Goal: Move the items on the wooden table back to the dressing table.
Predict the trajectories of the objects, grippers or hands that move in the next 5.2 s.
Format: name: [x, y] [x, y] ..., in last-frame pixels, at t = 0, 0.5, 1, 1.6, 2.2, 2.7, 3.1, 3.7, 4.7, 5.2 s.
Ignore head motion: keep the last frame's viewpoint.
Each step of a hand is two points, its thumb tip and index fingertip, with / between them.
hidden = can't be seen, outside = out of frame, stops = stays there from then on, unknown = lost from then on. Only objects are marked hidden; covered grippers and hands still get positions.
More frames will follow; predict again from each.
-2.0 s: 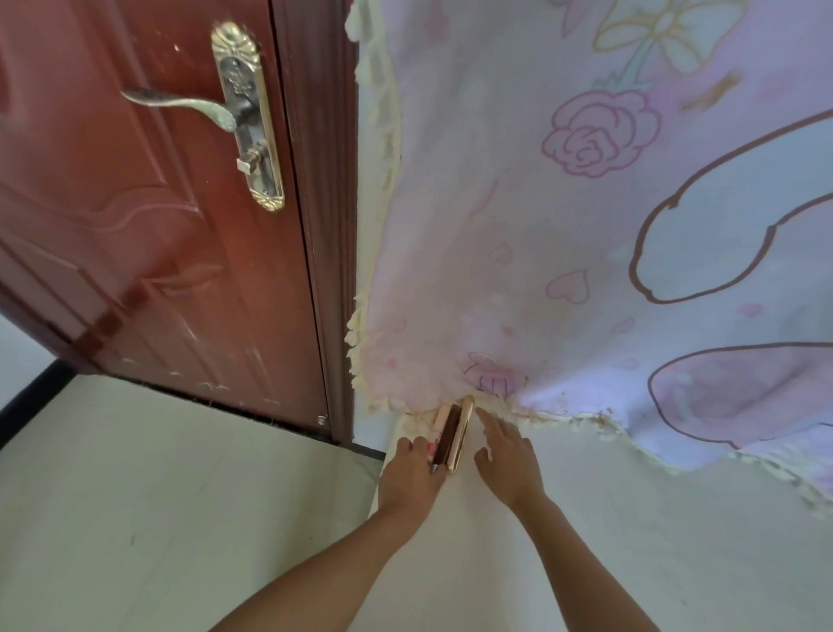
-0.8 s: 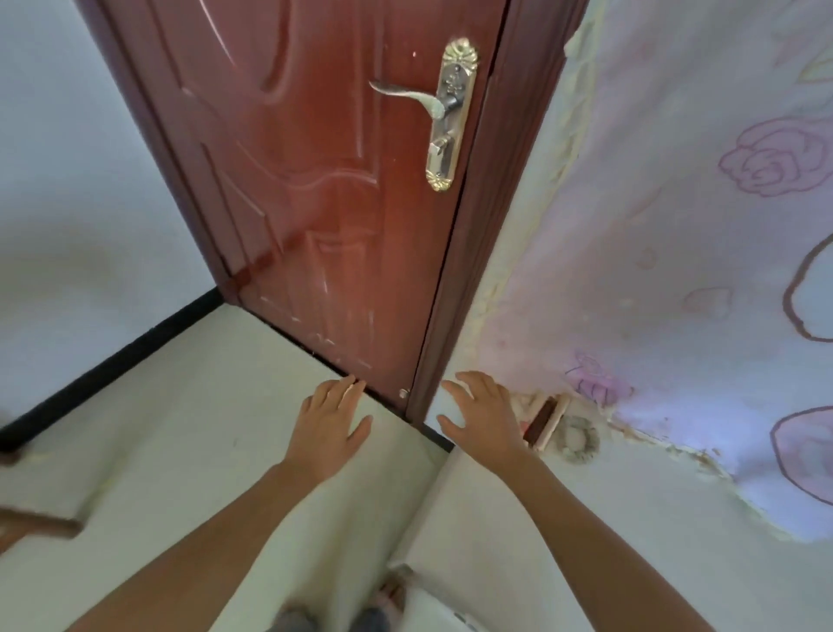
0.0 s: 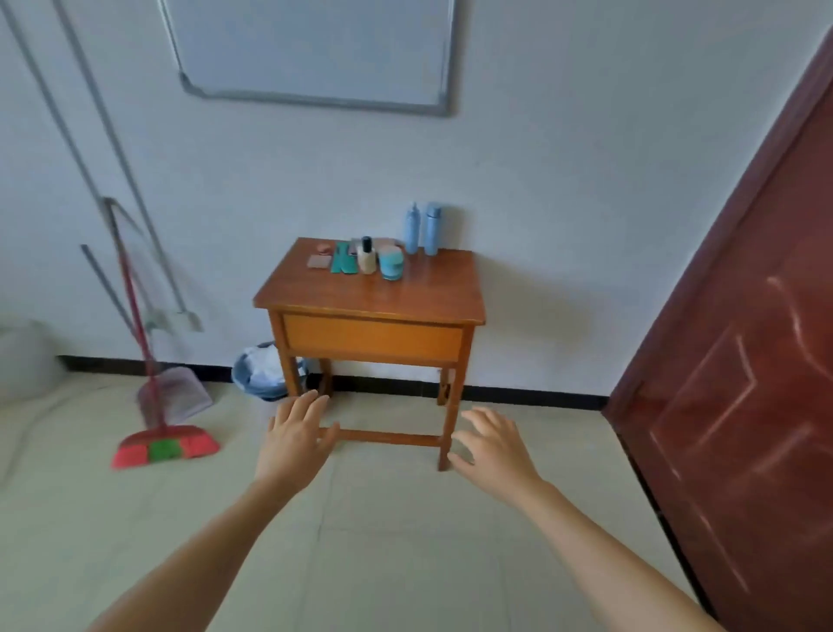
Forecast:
small round red cosmetic pot: [324, 248] [324, 248] [324, 248] [324, 248] [324, 248] [324, 248] [319, 248] [320, 264] [227, 440] [311, 564]
square clear blush compact: [319, 261] [319, 261] [319, 261] [319, 261] [319, 261] [319, 261] [318, 265] [322, 262] [175, 439] outside
left hand: [337, 419]/[326, 391] [168, 313]/[155, 286] [183, 250]/[173, 233] [212, 231]/[213, 222] [256, 255]/[262, 249] [277, 256]/[281, 254] [311, 244]/[319, 235] [314, 255]/[327, 250] [207, 430]/[212, 441] [285, 555]/[309, 567]
right hand: [450, 446]/[452, 436] [294, 305]/[297, 290] [290, 256]/[289, 245] [280, 252]/[286, 244] [292, 267]/[303, 260] [289, 276]/[308, 267] [297, 279]/[314, 262] [313, 267]/[335, 251] [166, 452]/[215, 449] outside

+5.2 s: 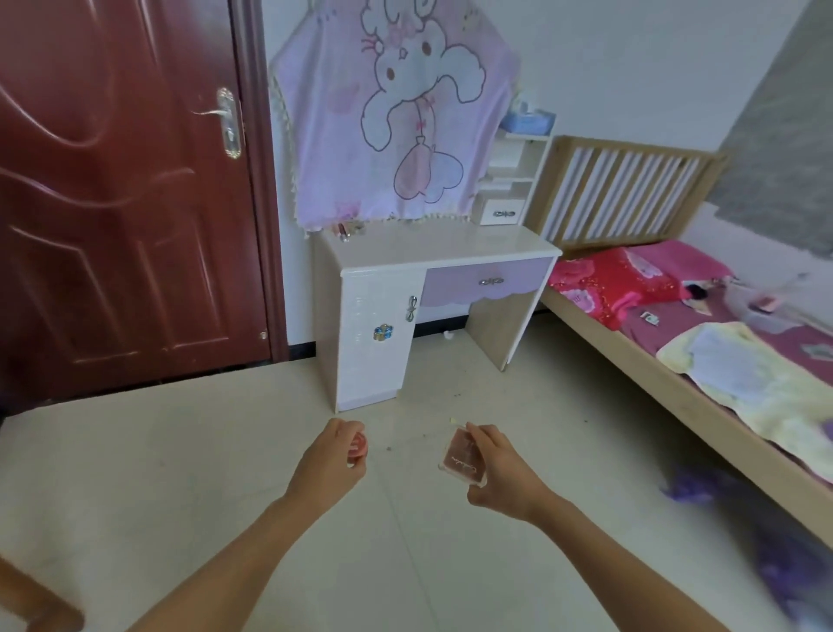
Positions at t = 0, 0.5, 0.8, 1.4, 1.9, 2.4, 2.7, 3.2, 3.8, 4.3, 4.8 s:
small round red cosmetic pot: [357, 446] [383, 357] [395, 312] [366, 266] [363, 248] [361, 241] [362, 236] [358, 235] [358, 235] [358, 235] hidden
square clear blush compact: [465, 455] [463, 363] [465, 312] [417, 257] [403, 246] [386, 232] [374, 237] [372, 234] [374, 234] [374, 234] hidden
left hand: [362, 455]/[365, 429] [387, 359]/[388, 347] [399, 311]/[399, 300] [372, 264]/[368, 257] [366, 241]/[363, 237] [366, 250]/[361, 240] [364, 232]/[360, 232] [343, 220]/[336, 227] [332, 248]/[318, 257] [337, 300]/[313, 311] [430, 386]/[415, 396]
right hand: [467, 486]/[466, 415] [462, 380]/[469, 336] [464, 324]/[468, 291] [420, 263]/[413, 242] [403, 249]/[401, 237] [388, 234]/[383, 224] [381, 237]/[369, 231] [371, 232]/[361, 224] [376, 260]/[365, 247] [368, 276]/[353, 270] [392, 327]/[371, 329]

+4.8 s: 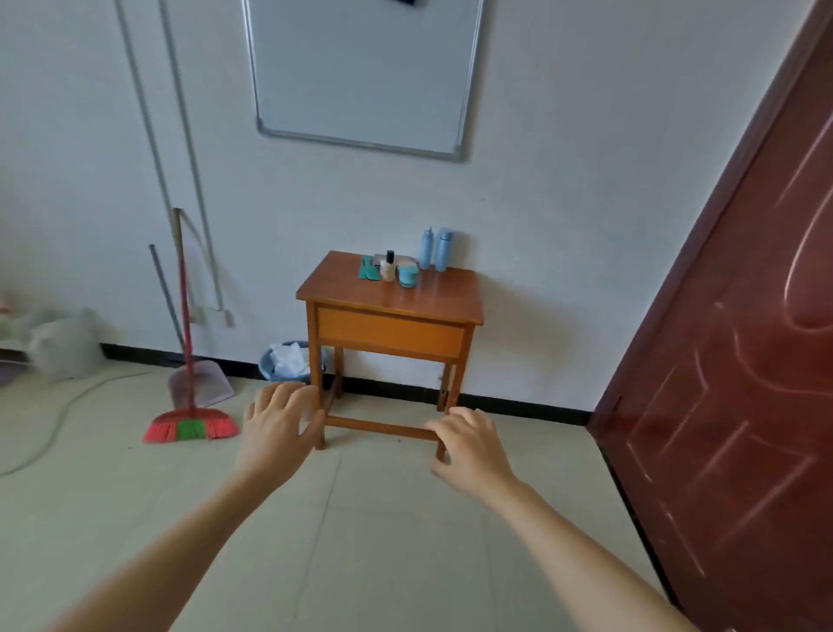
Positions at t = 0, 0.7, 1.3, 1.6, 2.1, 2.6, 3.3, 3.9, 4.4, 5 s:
teal wide-tooth comb: [371, 268] [371, 268] [371, 268] [371, 268] [371, 268] [371, 268] [360, 263] [381, 234] [357, 241] [343, 267]
teal rat-tail comb: [362, 270] [362, 270] [362, 270] [362, 270] [362, 270] [362, 270] [360, 265] [358, 262] [338, 253] [321, 260]
left hand: [318, 407]/[313, 384] [130, 311]/[127, 302] [287, 260]/[283, 248] [304, 283]/[299, 276] [320, 268]/[322, 269] [324, 280]/[326, 290] [328, 273]/[329, 281] [362, 270]/[352, 268] [342, 262]/[335, 261] [315, 262]/[313, 266]
right hand: [426, 445]/[420, 414] [254, 318]/[252, 299] [344, 269]/[342, 253] [352, 287]/[352, 278] [345, 275]/[349, 270] [351, 271]/[359, 266] [350, 266]/[360, 258] [377, 241]/[382, 227] [356, 248]/[361, 233] [331, 270]/[343, 259]

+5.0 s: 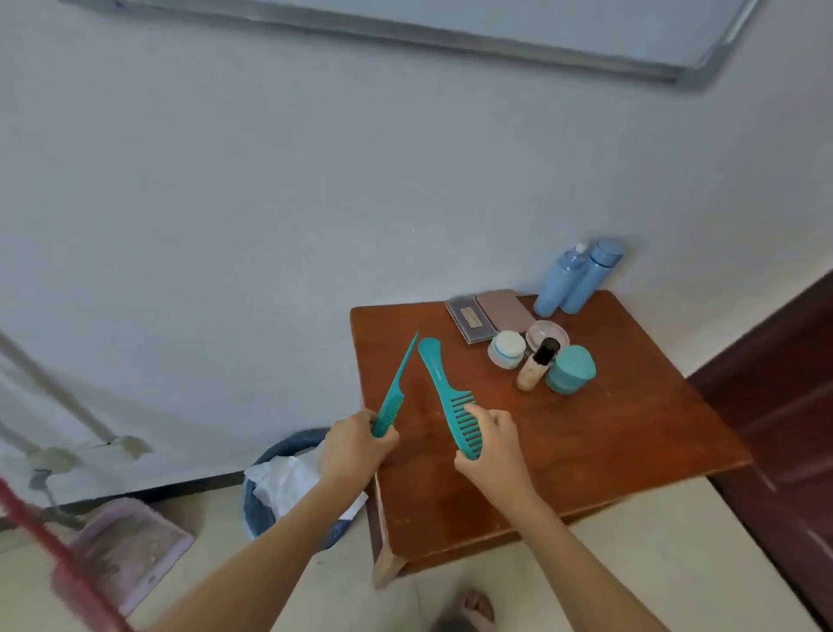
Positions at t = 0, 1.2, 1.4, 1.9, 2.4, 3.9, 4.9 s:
teal rat-tail comb: [393, 395] hidden hidden hidden hidden outside outside

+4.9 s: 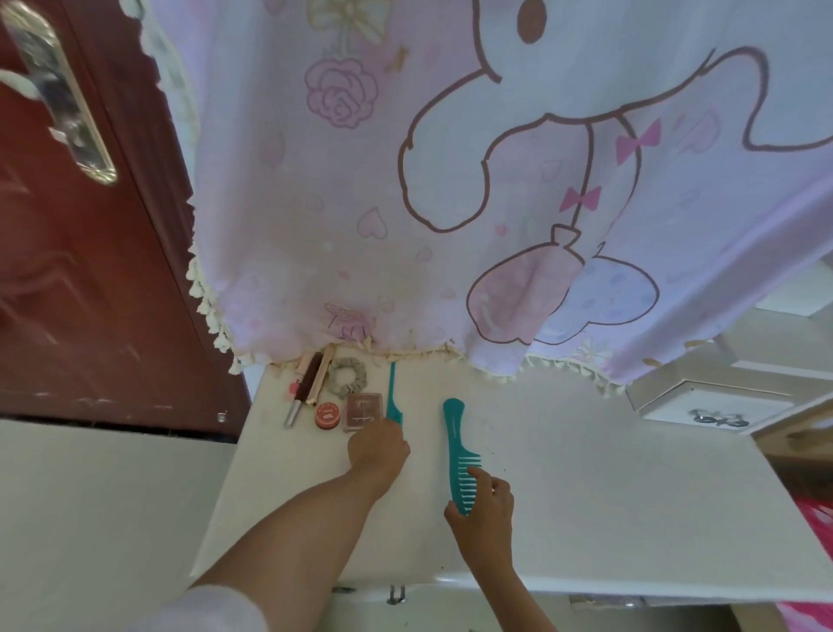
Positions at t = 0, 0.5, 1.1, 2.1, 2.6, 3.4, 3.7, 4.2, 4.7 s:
teal wide-tooth comb: [461, 456] [423, 428] [408, 411] [412, 427] stops
left hand: [400, 434]/[386, 429] [299, 477]/[299, 478] [297, 494]/[296, 487] outside unknown
right hand: [450, 498]/[468, 468] [413, 472]/[429, 445] [400, 456]/[415, 424] outside unknown

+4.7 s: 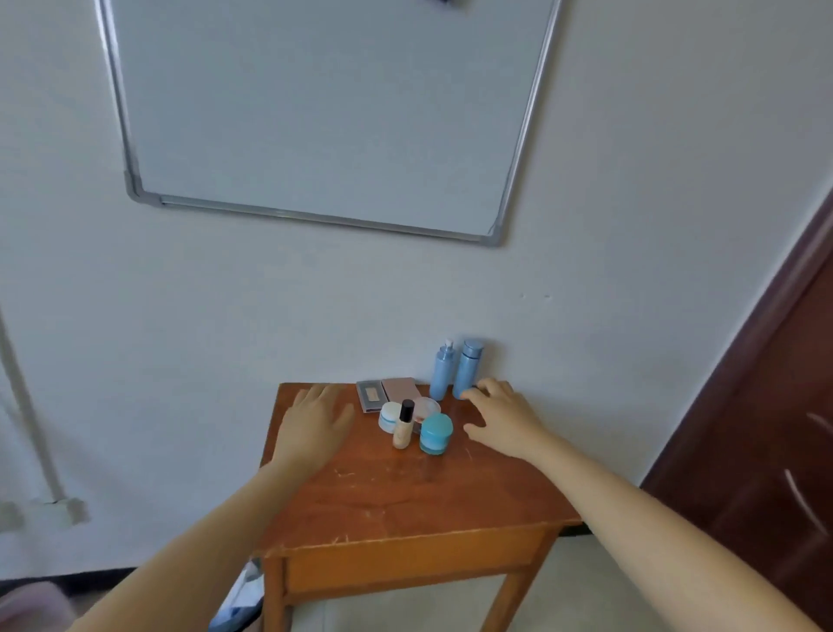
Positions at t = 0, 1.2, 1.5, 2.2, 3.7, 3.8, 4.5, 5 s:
foundation bottle with black cap: [404, 425] [402, 428] [400, 431] [426, 451] hidden hidden hidden hidden
teal cream jar: [436, 434] [434, 433] [435, 433] [464, 484] hidden hidden hidden hidden
left hand: [346, 400]/[343, 379] [411, 432]/[405, 431] [409, 435]/[403, 432] [431, 457]/[427, 452] unknown
right hand: [463, 421]/[461, 389] [417, 456]/[424, 422] [422, 440]/[426, 415] [440, 485]/[457, 458] unknown

